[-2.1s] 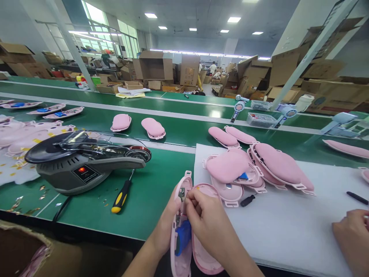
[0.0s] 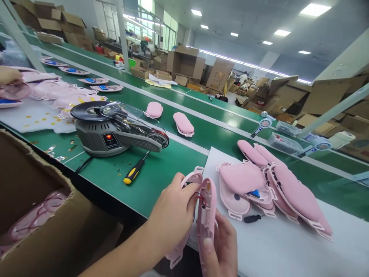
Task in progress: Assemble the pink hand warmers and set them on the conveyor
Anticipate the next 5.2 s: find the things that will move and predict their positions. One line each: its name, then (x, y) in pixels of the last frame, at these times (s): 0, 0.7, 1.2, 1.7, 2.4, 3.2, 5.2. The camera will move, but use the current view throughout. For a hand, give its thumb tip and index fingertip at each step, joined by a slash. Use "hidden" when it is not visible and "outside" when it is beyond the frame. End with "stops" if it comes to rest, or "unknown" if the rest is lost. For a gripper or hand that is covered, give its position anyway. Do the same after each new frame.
pink hand warmer: (197, 219) (195, 218) (226, 224) (194, 202) (190, 217) (199, 210) (242, 146)
pink hand warmer: (183, 124) (183, 124) (183, 124) (183, 124) (183, 124) (183, 124) (194, 124)
left hand: (190, 192)/(201, 190) (199, 201)/(195, 174) (222, 243)/(217, 203) (200, 201)/(196, 169) (181, 235)/(200, 207) (190, 202)/(197, 199) unknown
right hand: (210, 234)/(214, 214) (200, 227)/(208, 203) unknown

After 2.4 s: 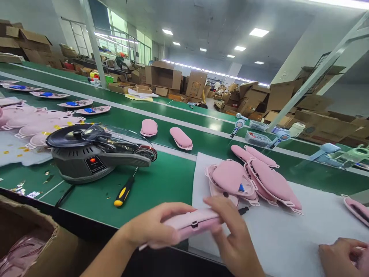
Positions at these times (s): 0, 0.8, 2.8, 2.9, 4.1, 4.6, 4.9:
pink hand warmer: (187, 225) (195, 217) (225, 148) stops
pink hand warmer: (181, 138) (181, 138) (178, 139) (174, 144) (200, 233) (198, 235) (198, 238)
left hand: (179, 243)/(194, 213) (185, 210)/(191, 206) unknown
right hand: (214, 213)/(207, 201) (207, 215)/(204, 208) (173, 151)/(175, 131) (170, 160)/(172, 135) (201, 238)/(191, 212) (206, 229)/(199, 235) (218, 230)/(225, 241)

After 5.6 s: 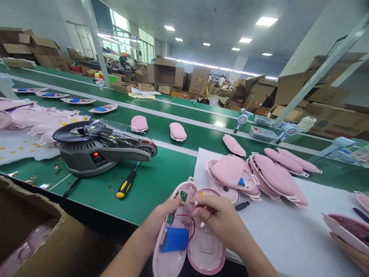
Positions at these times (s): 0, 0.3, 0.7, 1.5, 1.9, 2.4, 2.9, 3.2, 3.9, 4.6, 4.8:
pink hand warmer: (187, 233) (188, 233) (189, 234) (190, 229) (187, 230) (189, 232) (189, 231) (191, 234) (192, 223) (187, 221) (187, 220)
left hand: (182, 195)/(196, 195) (183, 196)/(193, 186) (181, 198)/(193, 187) (177, 189)/(191, 183) (174, 187)/(198, 199) (177, 186)/(194, 188) (177, 192)/(189, 184) (180, 193)/(189, 185) (183, 200)/(180, 182) (179, 204)/(190, 197) (179, 202)/(191, 207)
right hand: (196, 209)/(188, 209) (197, 200)/(192, 206) (194, 213)/(197, 224) (193, 203)/(188, 202) (204, 223)/(182, 218) (195, 215)/(186, 221) (192, 210)/(192, 219) (197, 213)/(196, 220) (213, 231)/(217, 211) (189, 237)/(204, 209) (197, 235)/(206, 209)

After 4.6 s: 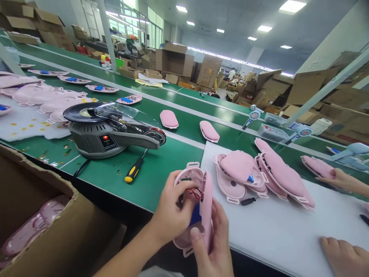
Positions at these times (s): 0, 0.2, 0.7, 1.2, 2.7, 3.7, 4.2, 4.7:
pink hand warmer: (196, 209) (196, 209) (196, 215) (203, 219) (210, 225) (217, 227) (225, 223) (206, 222)
left hand: (188, 192)/(200, 187) (189, 191)/(201, 197) (189, 193)/(200, 194) (198, 192)/(202, 173) (201, 187)/(210, 176) (227, 230)/(231, 203) (215, 216)/(230, 211) (204, 246)/(202, 177)
right hand: (198, 225)/(212, 200) (207, 224)/(214, 200) (196, 229)/(209, 205) unknown

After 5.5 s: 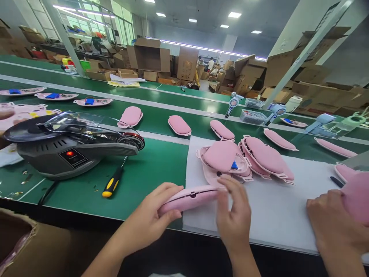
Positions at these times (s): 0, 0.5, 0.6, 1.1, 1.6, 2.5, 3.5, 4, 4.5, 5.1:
pink hand warmer: (190, 199) (184, 191) (184, 187) (179, 182) (161, 180) (175, 179) (183, 106) (191, 109) stops
pink hand warmer: (179, 125) (179, 125) (179, 125) (179, 125) (179, 125) (179, 125) (179, 125) (197, 122) (162, 145) (177, 194)
left hand: (179, 210)/(187, 192) (174, 199)/(180, 189) (173, 196)/(180, 186) (165, 190)/(168, 174) (159, 186)/(164, 181) (166, 189)/(171, 181) unknown
right hand: (221, 185)/(217, 182) (196, 203)/(195, 192) (197, 197)/(195, 190) (191, 191)/(193, 183) (169, 185)/(169, 180) (190, 186)/(184, 180) (189, 112)/(193, 113) (194, 127)/(197, 125) (155, 161)/(170, 124) (198, 187)/(191, 179)

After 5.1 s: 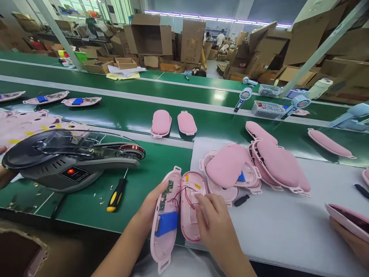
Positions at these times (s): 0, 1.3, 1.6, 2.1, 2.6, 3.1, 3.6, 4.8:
left hand: (170, 183)/(185, 186) (170, 179)/(180, 187) (171, 179)/(181, 184) (172, 180)/(184, 179) (176, 179)/(185, 173) (173, 175)/(184, 181) (171, 177)/(183, 186) (179, 178)/(187, 172)
right hand: (201, 207)/(194, 197) (194, 195)/(184, 204) (182, 192)/(178, 203) (183, 196)/(185, 204) (181, 193)/(184, 200) (185, 187)/(179, 185) (178, 196)/(180, 207) (187, 193)/(182, 200)

